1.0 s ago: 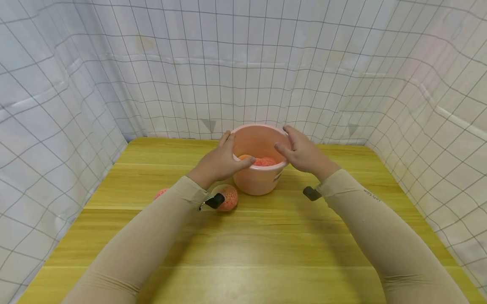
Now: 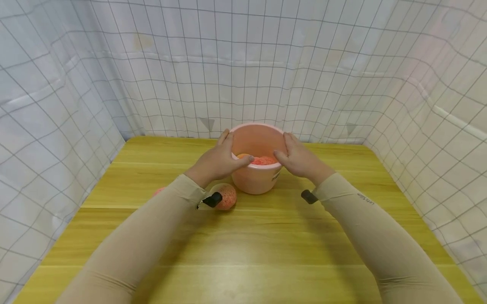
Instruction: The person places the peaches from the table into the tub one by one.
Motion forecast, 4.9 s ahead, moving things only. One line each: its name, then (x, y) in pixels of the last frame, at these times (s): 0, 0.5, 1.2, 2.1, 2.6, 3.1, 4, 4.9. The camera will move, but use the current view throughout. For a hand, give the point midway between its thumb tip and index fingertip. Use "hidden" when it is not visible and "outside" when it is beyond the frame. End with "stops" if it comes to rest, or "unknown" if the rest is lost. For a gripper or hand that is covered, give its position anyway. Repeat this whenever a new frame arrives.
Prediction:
left hand: (236, 143) (235, 142) (209, 152) (217, 188) (217, 192) (218, 196) stops

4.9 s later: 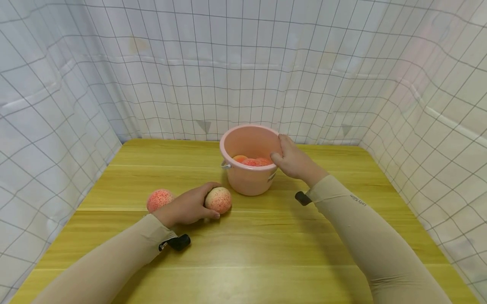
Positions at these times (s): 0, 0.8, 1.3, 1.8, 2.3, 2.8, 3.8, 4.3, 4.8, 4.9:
pink and yellow speckled peach: (218, 201) (217, 202) (216, 195) (209, 184) (210, 171) (216, 159) (236, 137) (245, 135) stops
left hand: (214, 200) (213, 201) (212, 196) (207, 186) (208, 172) (213, 160) (233, 139) (241, 136) (244, 137) unknown

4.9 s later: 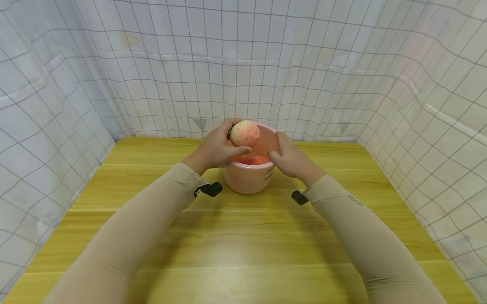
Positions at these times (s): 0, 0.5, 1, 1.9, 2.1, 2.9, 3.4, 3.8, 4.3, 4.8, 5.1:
pink and yellow speckled peach: (245, 134) (245, 135) (244, 134) (249, 146) stops

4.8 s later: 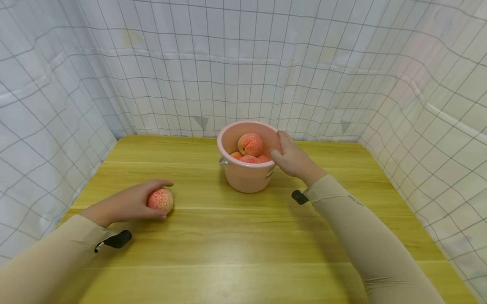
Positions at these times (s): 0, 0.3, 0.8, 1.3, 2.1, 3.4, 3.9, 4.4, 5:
pink and yellow speckled peach: (160, 201) (160, 201) (160, 201) (160, 201) (160, 201) (173, 178) (182, 166) (191, 156) (203, 145)
left hand: (164, 200) (161, 202) (161, 203) (161, 204) (161, 204) (175, 180) (185, 168) (194, 158) (205, 147)

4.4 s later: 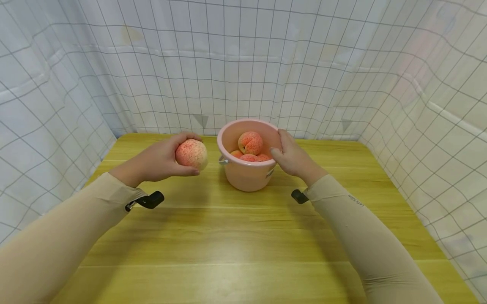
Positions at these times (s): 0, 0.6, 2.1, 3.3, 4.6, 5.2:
pink and yellow speckled peach: (191, 155) (203, 144) (239, 127) (247, 128) (237, 145) (237, 145)
left hand: (194, 156) (205, 145) (239, 127) (247, 128) (240, 123) (237, 131)

